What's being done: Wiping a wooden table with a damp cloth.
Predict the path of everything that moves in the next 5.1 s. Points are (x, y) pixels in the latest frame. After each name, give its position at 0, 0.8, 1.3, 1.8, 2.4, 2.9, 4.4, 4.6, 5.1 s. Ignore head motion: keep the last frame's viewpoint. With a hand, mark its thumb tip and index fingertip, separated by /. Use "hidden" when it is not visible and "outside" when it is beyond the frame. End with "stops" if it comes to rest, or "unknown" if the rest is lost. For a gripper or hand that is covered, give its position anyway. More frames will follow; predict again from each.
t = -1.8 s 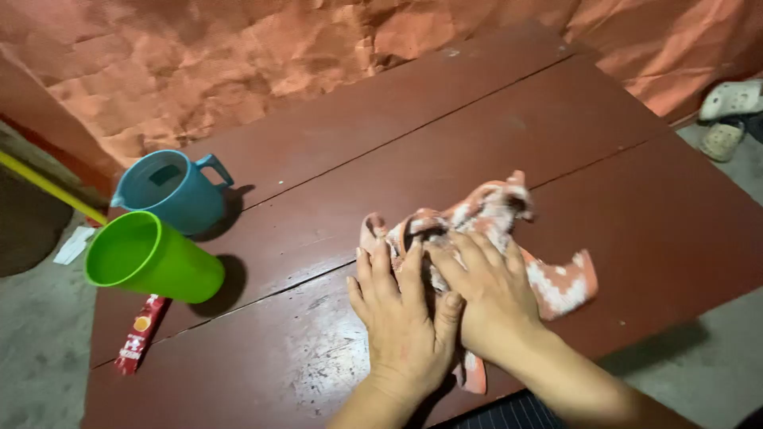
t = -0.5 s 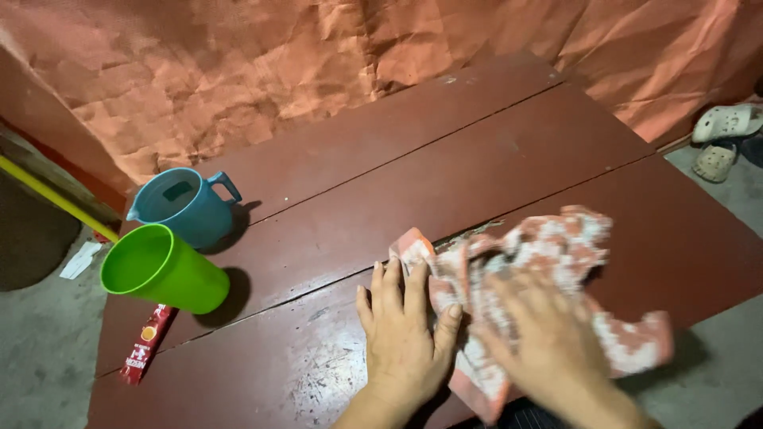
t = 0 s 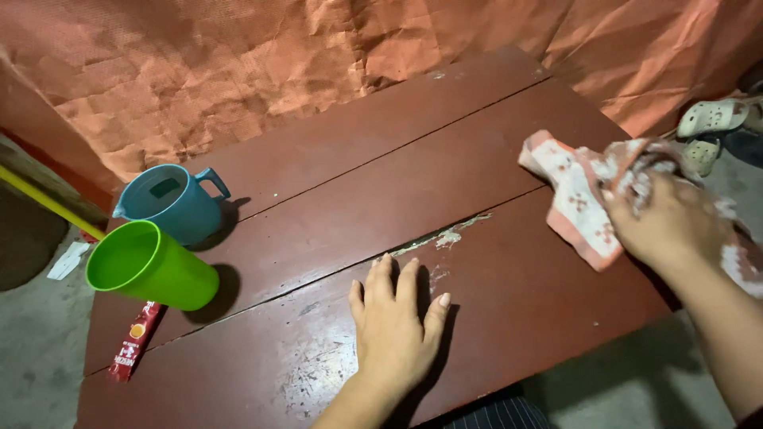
orange and white patterned cloth: (626, 197) (442, 184) (530, 149) (401, 143) (446, 106) (379, 113) (502, 209) (576, 167) (453, 257)
left hand: (444, 299)/(411, 261) (357, 225)/(330, 199) (350, 201)/(322, 183) (353, 195)/(319, 174) (355, 195)/(320, 175) (347, 197)/(314, 179) (419, 279)/(395, 238) (426, 280)/(399, 241) (414, 269)/(391, 236)
right hand: (610, 198)/(655, 183) (414, 216)/(425, 172) (506, 157)/(541, 143) (382, 158)/(397, 128) (423, 120)/(446, 98) (360, 124)/(375, 98) (489, 232)/(499, 192) (565, 179)/(596, 152) (443, 328)/(443, 266)

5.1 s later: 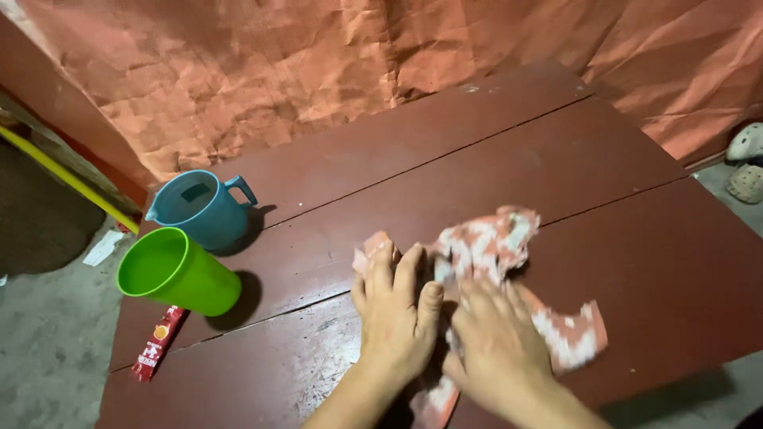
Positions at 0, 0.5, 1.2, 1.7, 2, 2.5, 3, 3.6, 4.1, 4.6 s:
orange and white patterned cloth: (477, 274) (671, 227) (412, 368) (532, 257) (440, 225) (385, 293) (345, 250) (375, 249) (353, 322) (375, 236)
left hand: (437, 286)/(414, 249) (416, 298)/(398, 266) (394, 327)/(375, 281) (462, 351)/(474, 344) (347, 237)/(356, 227) (481, 346)/(441, 268) (402, 277)/(366, 220) (423, 282)/(391, 220) (394, 370)/(360, 290) (402, 254)/(384, 205)
right hand: (463, 346)/(467, 283) (665, 247)/(700, 216) (420, 406)/(418, 395) (653, 93)/(551, 118) (551, 95)/(466, 88) (465, 279)/(465, 255) stops

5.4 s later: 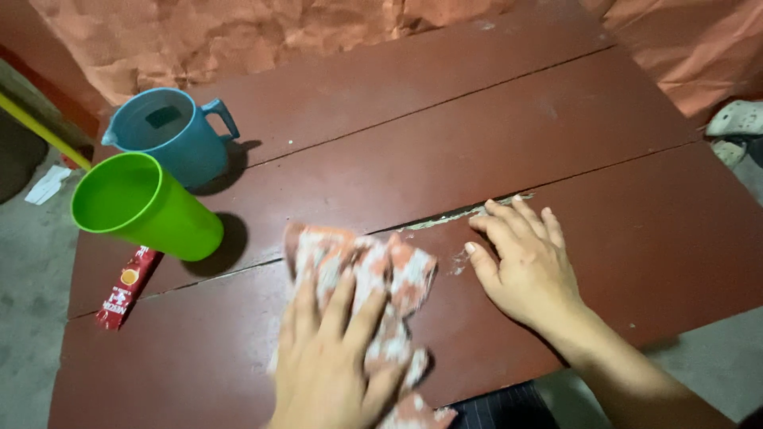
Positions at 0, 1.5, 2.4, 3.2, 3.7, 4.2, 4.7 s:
orange and white patterned cloth: (364, 310) (354, 192) (441, 274) (469, 219) (643, 162) (526, 220) (663, 185)
left hand: (399, 359)/(375, 283) (377, 207)/(361, 165) (419, 260)/(434, 235) (389, 235)/(370, 205) (396, 246)/(372, 216) (397, 242)/(379, 215) (398, 247)/(380, 219)
right hand: (471, 249)/(477, 223) (479, 249)/(481, 233) (462, 263)/(464, 212) (401, 300)/(402, 252) (563, 173)/(591, 145) (434, 280)/(451, 238) (576, 210)/(604, 176)

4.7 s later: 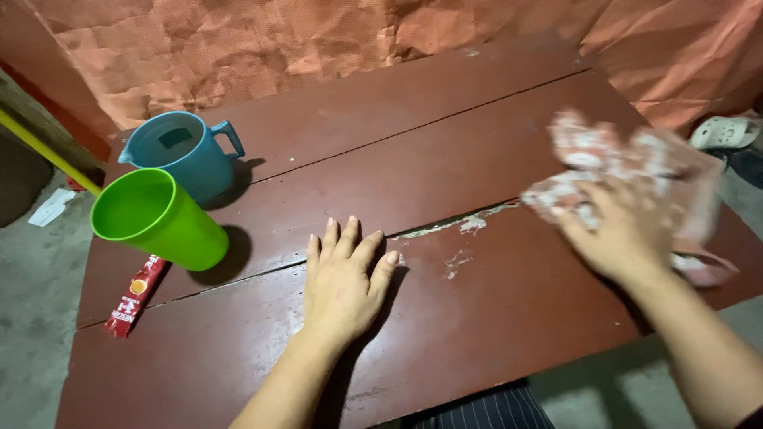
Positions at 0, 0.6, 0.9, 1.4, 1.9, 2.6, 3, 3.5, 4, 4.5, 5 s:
orange and white patterned cloth: (638, 191) (463, 282) (580, 235) (626, 189) (471, 191) (633, 207) (447, 249) (648, 222) (505, 274) (532, 293) (515, 263)
left hand: (393, 256)/(376, 231) (392, 255)/(376, 233) (391, 256)/(374, 232) (391, 256)/(373, 231) (387, 254)/(365, 227) (388, 253)/(369, 228) (381, 250)/(367, 226) (385, 275)/(377, 260) (455, 308)/(415, 228) (475, 312)/(460, 275) (382, 205)/(398, 204)
right hand: (560, 217)/(584, 185) (416, 373)/(417, 315) (526, 284)/(537, 240) (527, 207)/(553, 192) (429, 250)/(437, 208) (545, 235)/(577, 209) (394, 337)/(399, 285) (578, 251)/(593, 217) (576, 236)/(521, 239) (595, 252)/(546, 254) (639, 199)/(604, 204)

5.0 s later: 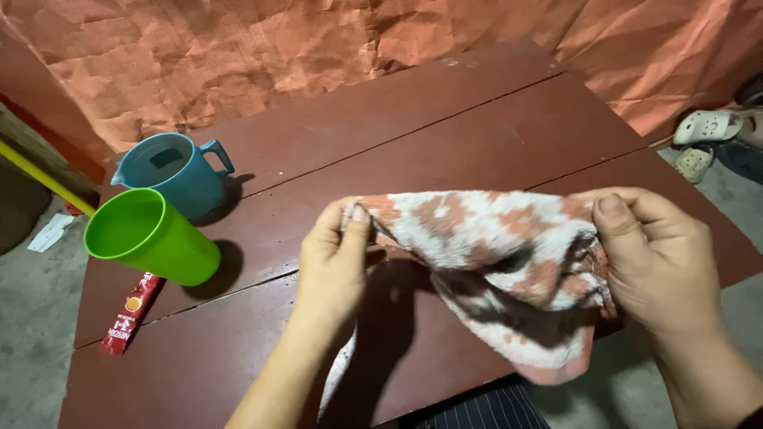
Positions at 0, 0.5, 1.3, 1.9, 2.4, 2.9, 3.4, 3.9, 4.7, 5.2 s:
orange and white patterned cloth: (495, 262) (466, 293) (407, 268) (396, 322) (361, 219) (397, 309) (382, 227) (356, 345) (392, 273) (429, 274)
left hand: (366, 211)/(382, 209) (350, 222)/(323, 187) (426, 274)/(421, 228) (458, 370)/(406, 295) (366, 226)/(352, 197) (414, 362)/(404, 303) (396, 231)/(378, 191) (370, 383)/(365, 347) (398, 286)/(382, 246) (429, 276)/(412, 241)
right hand: (608, 197)/(578, 204) (619, 195)/(626, 191) (469, 280)/(468, 257) (472, 283)/(471, 259) (468, 284)/(469, 260) (469, 284)/(469, 257) (467, 282)/(469, 258) (465, 282)/(467, 256) (469, 284)/(470, 256) (483, 269)/(479, 253)

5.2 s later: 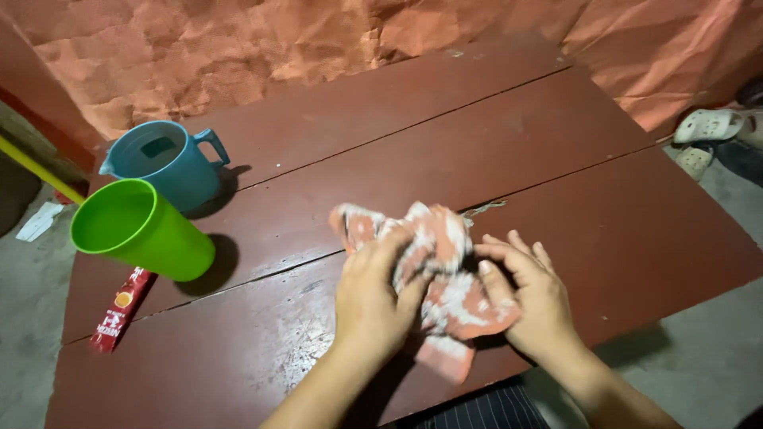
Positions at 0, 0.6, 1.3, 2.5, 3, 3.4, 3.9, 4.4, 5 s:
orange and white patterned cloth: (429, 274) (592, 234) (507, 212) (595, 165) (521, 218) (498, 244) (667, 233) (497, 270) (663, 202)
left hand: (429, 275)/(412, 240) (415, 238)/(391, 206) (412, 258)/(383, 220) (412, 260)/(381, 223) (409, 258)/(385, 227) (404, 261)/(383, 234) (412, 263)/(391, 239) (466, 301)/(436, 253) (472, 306)/(435, 257)
right hand: (484, 268)/(480, 252) (576, 226)/(595, 182) (470, 242)/(472, 200) (556, 178)/(584, 136) (482, 243)/(499, 197) (467, 275)/(476, 229) (628, 238)/(668, 206) (467, 325)/(465, 265) (640, 203)/(685, 177)

